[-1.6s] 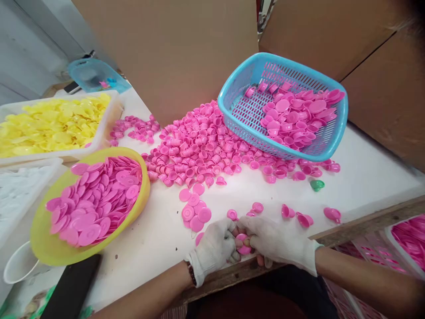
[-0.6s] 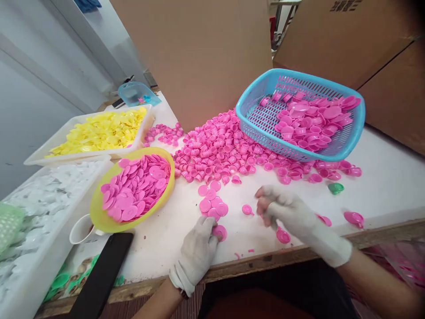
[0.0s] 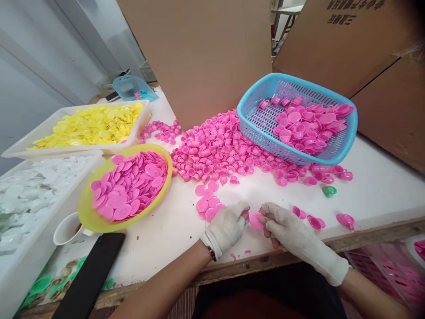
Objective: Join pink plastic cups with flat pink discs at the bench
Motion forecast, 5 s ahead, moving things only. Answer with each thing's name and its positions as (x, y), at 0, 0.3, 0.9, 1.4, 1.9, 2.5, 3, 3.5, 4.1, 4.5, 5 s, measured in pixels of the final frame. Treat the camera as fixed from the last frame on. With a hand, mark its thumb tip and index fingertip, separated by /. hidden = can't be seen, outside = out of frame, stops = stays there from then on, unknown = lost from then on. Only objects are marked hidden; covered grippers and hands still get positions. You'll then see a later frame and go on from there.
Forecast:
flat pink disc: (257, 221) (244, 228) (242, 233) (240, 233) (242, 230) hidden hidden hidden hidden hidden hidden
small pink cup: (245, 215) (242, 235) (242, 239) (241, 237) hidden hidden hidden hidden hidden hidden hidden
flat pink disc: hidden hidden hidden (220, 208) (220, 208) (226, 217) (242, 222) (242, 223) (243, 221) (242, 218) (245, 224)
small pink cup: hidden hidden hidden (262, 211) (256, 217) (249, 224) (244, 229) (244, 230) (245, 229) (243, 225) (244, 217)
left hand: (246, 216)/(252, 215) (238, 225)/(244, 231) (247, 227)/(238, 227) (246, 239)/(239, 229) (230, 227)/(229, 225) (226, 215)/(221, 221) (245, 222)/(240, 224) (247, 226)/(238, 221) (250, 221)/(238, 219) (247, 217)/(240, 213) (233, 224)/(245, 213)
right hand: (260, 218)/(264, 223) (248, 229)/(248, 232) (242, 230)/(238, 230) (241, 227)/(239, 230) (244, 220)/(246, 223) (257, 224)/(251, 229) (242, 220)/(245, 224) (239, 223)/(241, 221) (246, 228)/(240, 220) (247, 222)/(245, 219) (254, 218)/(239, 212)

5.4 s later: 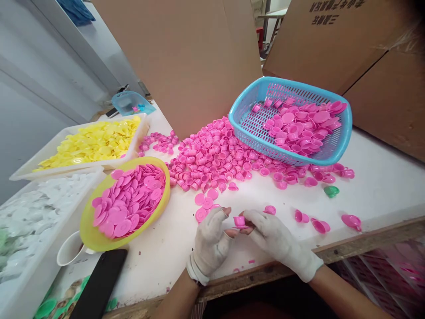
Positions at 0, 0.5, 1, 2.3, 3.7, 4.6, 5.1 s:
small pink cup: (270, 211) (269, 209) (253, 225) (251, 225) (389, 118) hidden hidden
flat pink disc: hidden hidden (251, 213) (251, 217) (375, 121) hidden hidden
small pink cup: (283, 248) (283, 248) (283, 248) (283, 248) (283, 248) (283, 248) (257, 246)
flat pink disc: hidden hidden hidden hidden (215, 229) (243, 228) (254, 239)
left hand: (231, 225)/(230, 210) (211, 210)/(213, 211) (249, 217)/(250, 219) (252, 223)/(252, 220) (213, 231)/(216, 221) (241, 226)/(239, 221) (254, 238)/(251, 233)
right hand: (245, 225)/(242, 224) (274, 204)/(266, 201) (256, 215)/(259, 224) (249, 220)/(250, 219) (380, 133)/(376, 110) (252, 225)/(252, 230) (258, 238)/(257, 239)

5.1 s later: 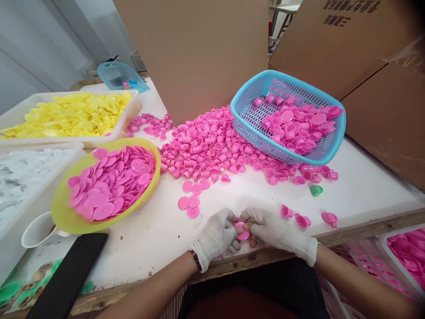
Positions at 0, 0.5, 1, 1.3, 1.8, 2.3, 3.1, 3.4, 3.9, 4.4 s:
small pink cup: (285, 212) (285, 212) (285, 212) (285, 212) (285, 212) (242, 226) (230, 210) (230, 213) (232, 216) (232, 218)
flat pink disc: hidden hidden hidden hidden hidden (204, 204) (231, 200) (228, 207) (231, 209) (231, 214)
left hand: (241, 228)/(238, 224) (246, 226)/(237, 224) (240, 239)/(237, 228) (238, 242)/(236, 229) (189, 199)/(189, 204) (201, 200)/(198, 203) (224, 196)/(223, 200) (231, 206)/(227, 207) (235, 208)/(227, 211) (233, 218)/(229, 209)
right hand: (245, 228)/(244, 230) (249, 239)/(242, 229) (244, 230)/(239, 227) (241, 231)/(240, 231) (297, 201)/(288, 200) (245, 222)/(245, 230) (238, 199)/(235, 198) (232, 207)/(231, 206) (234, 212)/(232, 210) (232, 211)/(229, 211)

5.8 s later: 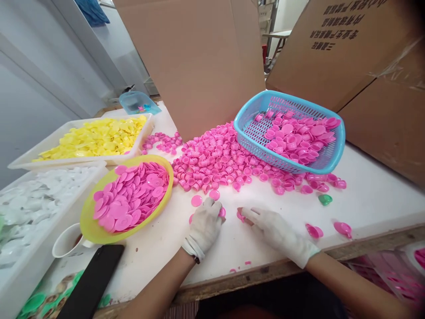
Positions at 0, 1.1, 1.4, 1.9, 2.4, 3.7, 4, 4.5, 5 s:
flat pink disc: (222, 213) (245, 217) (244, 217) (243, 218) (291, 115) hidden hidden hidden hidden
small pink cup: (240, 214) (246, 222) (245, 222) (248, 223) hidden hidden hidden hidden hidden
flat pink disc: (214, 195) (214, 195) (214, 195) (214, 195) (215, 193) (220, 197) (226, 202) (256, 194) (252, 214)
small pink cup: (236, 186) (236, 186) (236, 186) (236, 186) (236, 186) hidden (242, 218) (242, 218) (247, 216)
left hand: (221, 216)/(222, 214) (254, 215)/(242, 213) (254, 214)/(243, 213) (244, 221)/(246, 216) (215, 194)/(213, 196) (221, 194)/(218, 193) (227, 199)/(224, 198) (245, 221)/(244, 219) (244, 217)/(250, 216)
right hand: (254, 220)/(239, 211) (243, 218)/(242, 216) (243, 216)/(245, 216) (241, 213)/(243, 215) (302, 158)/(298, 156) (244, 231)/(240, 237) (246, 216)/(241, 218) (257, 194)/(260, 200) (255, 214)/(255, 219)

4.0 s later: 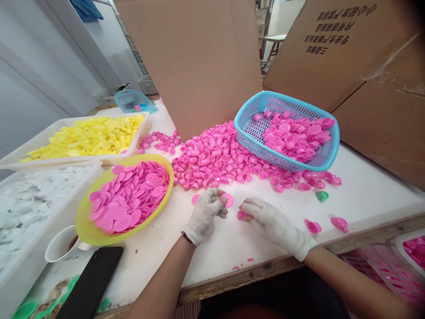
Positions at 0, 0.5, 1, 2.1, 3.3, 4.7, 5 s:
flat pink disc: (226, 200) (256, 192) (252, 212) (249, 216) (263, 163) hidden hidden
small pink cup: (243, 215) (243, 215) (249, 213) (251, 219) hidden hidden hidden
small pink cup: hidden hidden hidden hidden hidden (251, 223) (250, 244)
left hand: (229, 197)/(225, 196) (246, 219)/(245, 217) (245, 215)/(251, 214) (255, 216)/(246, 213) (240, 206)/(238, 204) (228, 215)/(230, 214) (234, 216)/(237, 218)
right hand: (247, 213)/(242, 215) (258, 191)/(260, 197) (257, 210)/(256, 216) (248, 213)/(250, 213) (276, 166)/(272, 165) (252, 222)/(248, 225) (252, 236)/(247, 239)

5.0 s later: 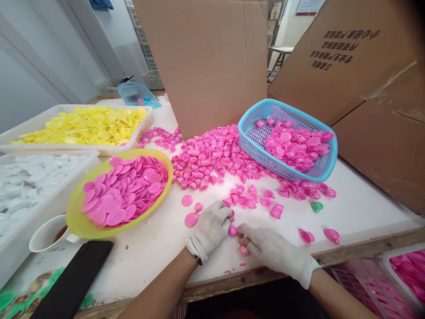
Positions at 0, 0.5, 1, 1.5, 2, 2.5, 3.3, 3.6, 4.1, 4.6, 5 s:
flat pink disc: (191, 220) (191, 220) (191, 220) hidden hidden hidden (220, 235) (259, 235) (250, 243) stops
small pink cup: (244, 249) (243, 239) (243, 239) (243, 239) (243, 239) (243, 239) (243, 239) (243, 239) (252, 251) stops
small pink cup: (230, 214) (222, 225) (219, 228) stops
left hand: (231, 219)/(233, 221) (221, 209)/(224, 217) (199, 195)/(199, 199) (214, 204)/(217, 206) (230, 199)/(228, 200) (210, 203)/(215, 202) (218, 235)/(221, 242) (241, 244)/(243, 254) (250, 245)/(250, 248) (253, 247)/(251, 245) (255, 248)/(257, 246)
right hand: (247, 241)/(242, 243) (248, 209)/(243, 202) (251, 215)/(248, 217) (242, 203)/(234, 202) (254, 211)/(247, 212) (240, 197)/(236, 201) (251, 246)/(250, 251) (263, 241)/(267, 252) (251, 239)/(253, 244) (252, 243)/(252, 246) (248, 244)/(251, 247)

